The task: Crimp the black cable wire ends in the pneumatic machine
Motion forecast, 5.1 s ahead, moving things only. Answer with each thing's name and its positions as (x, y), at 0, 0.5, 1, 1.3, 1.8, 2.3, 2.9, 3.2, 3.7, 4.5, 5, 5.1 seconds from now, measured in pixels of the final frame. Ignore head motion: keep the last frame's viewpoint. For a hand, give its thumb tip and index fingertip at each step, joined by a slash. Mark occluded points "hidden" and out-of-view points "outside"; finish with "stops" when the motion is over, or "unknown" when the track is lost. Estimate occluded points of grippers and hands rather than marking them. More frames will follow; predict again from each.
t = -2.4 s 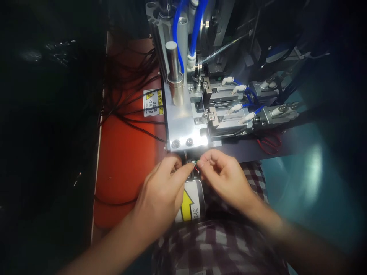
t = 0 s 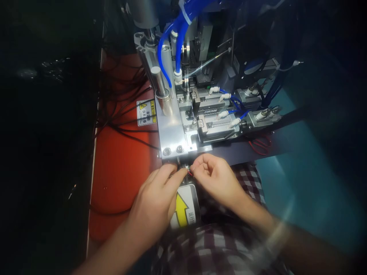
black cable: (114, 214) (111, 217) (107, 220) (106, 220) (109, 220) (107, 222) (104, 222) (105, 220) (108, 216) (107, 215) (104, 215) (104, 216)
left hand: (173, 182)/(187, 171) (174, 181)/(187, 173) (174, 180)/(186, 173) (175, 178)/(184, 174) (175, 180)/(184, 173) (171, 183)/(182, 175) (167, 182)/(182, 174) (166, 182)/(181, 173) (165, 182)/(179, 174) (168, 184)/(180, 173) stops
right hand: (191, 168)/(195, 173) (192, 175)/(195, 181) (195, 171)/(196, 176) (189, 167)/(189, 171) (192, 168)/(193, 173) (192, 163)/(195, 175) (192, 165)/(196, 175) (193, 162)/(198, 175) (193, 168)/(195, 174) (193, 171)/(194, 173) (191, 168)/(193, 175) (191, 168)/(193, 175)

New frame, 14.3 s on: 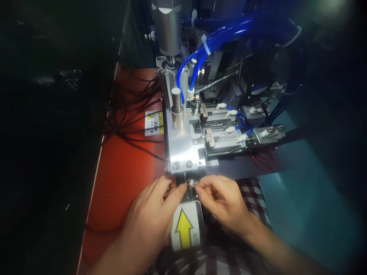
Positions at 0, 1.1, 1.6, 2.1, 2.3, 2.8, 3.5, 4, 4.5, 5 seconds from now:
black cable: (106, 231) (105, 232) (106, 230) (108, 231) (108, 231) (108, 230) (105, 233) (117, 213) (112, 210) (107, 208)
left hand: (175, 198)/(185, 186) (170, 198)/(185, 187) (170, 196)/(186, 187) (175, 194)/(186, 187) (175, 193)/(185, 186) (174, 194)/(185, 187) (173, 195)/(186, 185) (149, 204)/(158, 196) (128, 221)/(156, 191) (130, 219)/(156, 191)
right hand: (198, 189)/(199, 193) (196, 178)/(199, 188) (196, 175)/(203, 189) (197, 181)/(199, 185) (199, 179)/(199, 186) (198, 182)/(198, 186) (196, 176)/(201, 190) (196, 183)/(200, 191) (200, 182)/(200, 190) (206, 195)/(191, 190)

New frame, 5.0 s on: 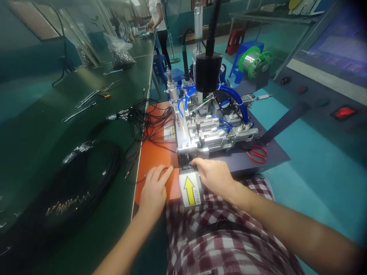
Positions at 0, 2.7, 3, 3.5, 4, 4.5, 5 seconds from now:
black cable: (147, 176) (156, 168) stops
black cable: hidden hidden (155, 173) (164, 194) (177, 201) (194, 169) (193, 171)
left hand: (159, 181)/(172, 169) (95, 186)/(93, 189) (133, 169)/(138, 162) (137, 192)/(138, 186) (166, 204)/(167, 192) (195, 168)/(196, 169) (193, 170)/(196, 168)

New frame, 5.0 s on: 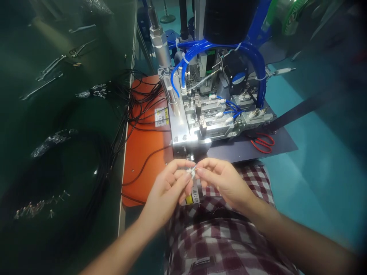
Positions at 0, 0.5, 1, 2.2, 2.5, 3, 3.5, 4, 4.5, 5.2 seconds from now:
left hand: (192, 172)/(195, 168) (192, 174)/(191, 177) (190, 168)/(188, 177) (193, 174)/(189, 182) (193, 172)/(188, 180) (195, 174)/(190, 181) (196, 174)/(191, 181) (192, 171)/(188, 180) (192, 173)/(188, 181) (194, 174)/(191, 184)

